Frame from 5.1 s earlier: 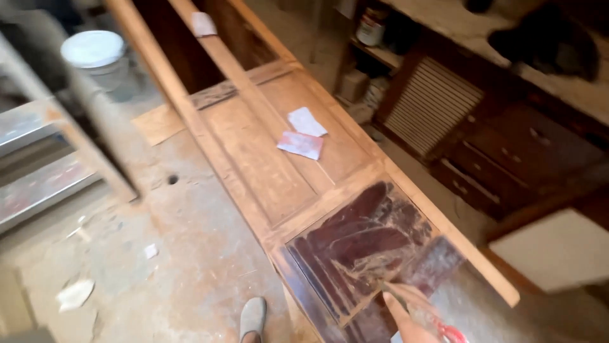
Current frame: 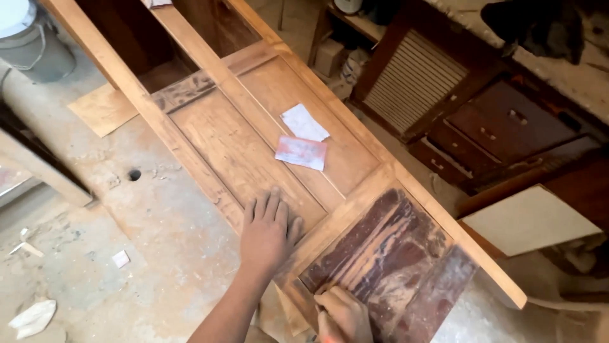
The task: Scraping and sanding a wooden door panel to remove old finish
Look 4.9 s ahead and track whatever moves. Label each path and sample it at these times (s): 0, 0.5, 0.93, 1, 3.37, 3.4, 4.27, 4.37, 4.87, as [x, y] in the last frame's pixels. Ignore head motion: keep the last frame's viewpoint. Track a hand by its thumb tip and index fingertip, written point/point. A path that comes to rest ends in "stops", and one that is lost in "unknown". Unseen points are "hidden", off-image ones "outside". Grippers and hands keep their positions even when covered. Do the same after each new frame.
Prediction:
red-handled metal scraper: [325, 329] [425, 216] [399, 241] [425, 215] [312, 320] [334, 303] [401, 233] [420, 193] [314, 302]
right hand: [327, 308]/[321, 303] [386, 220]/[393, 226] [377, 241]/[372, 248] [388, 218]/[387, 225] [309, 311]/[301, 300] [314, 303]/[307, 295] [363, 228]/[361, 240] [382, 201]/[416, 193] [303, 289]/[301, 283]

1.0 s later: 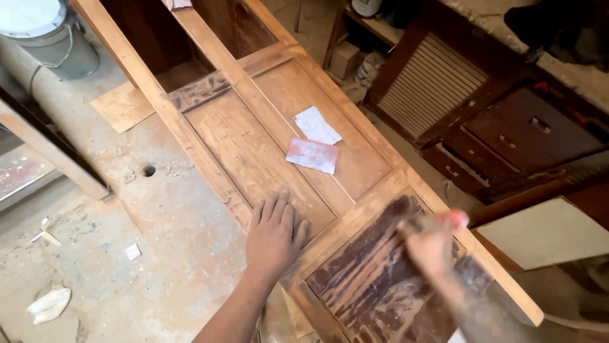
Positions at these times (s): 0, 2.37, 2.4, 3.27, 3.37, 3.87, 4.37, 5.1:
red-handled metal scraper: [438, 223] [318, 324] [340, 308] [412, 240] [433, 200] [320, 306] [411, 211] [423, 216]
right hand: [399, 224]/[398, 231] [314, 314]/[306, 303] [320, 306]/[313, 298] [373, 233]/[370, 246] [393, 207]/[429, 199] [309, 292]/[307, 285] [379, 203]/[400, 207] [390, 225]/[391, 228]

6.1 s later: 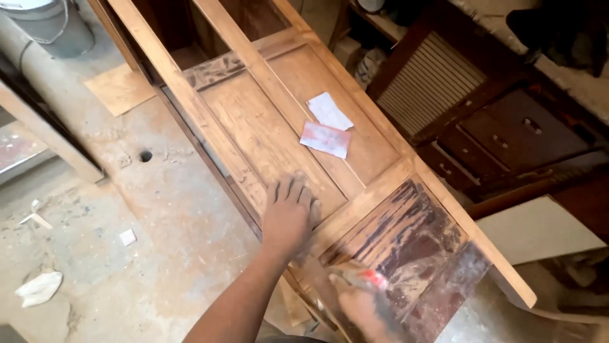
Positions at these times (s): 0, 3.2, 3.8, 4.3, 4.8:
red-handled metal scraper: [360, 276] [368, 305] [361, 285] outside [388, 271]
right hand: [336, 270]/[343, 269] [348, 289]/[332, 280] [339, 274]/[323, 265] outside/[379, 336] [346, 262]/[351, 243]

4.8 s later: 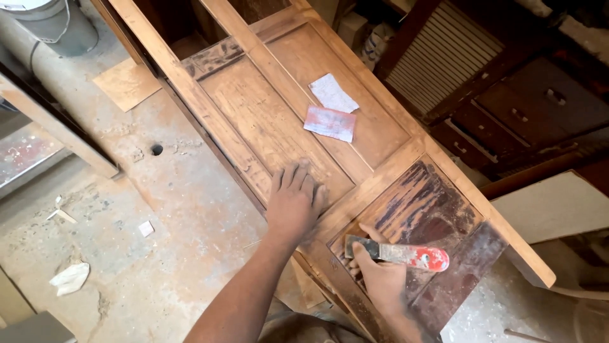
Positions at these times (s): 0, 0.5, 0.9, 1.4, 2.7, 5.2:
red-handled metal scraper: [398, 253] [405, 263] [379, 269] outside [484, 214] [470, 246]
right hand: [355, 246]/[360, 227] [353, 254]/[360, 256] [341, 253]/[345, 260] [402, 326]/[408, 334] [451, 207]/[458, 203] [450, 245]/[438, 252]

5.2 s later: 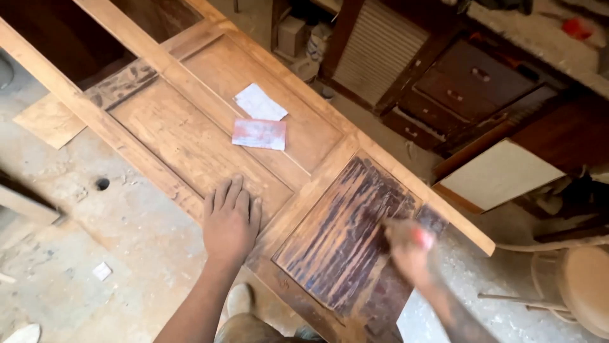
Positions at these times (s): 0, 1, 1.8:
red-handled metal scraper: [411, 233] [408, 255] [424, 202]
right hand: [394, 236]/[385, 244] [385, 243]/[375, 253] [381, 210]/[395, 212]

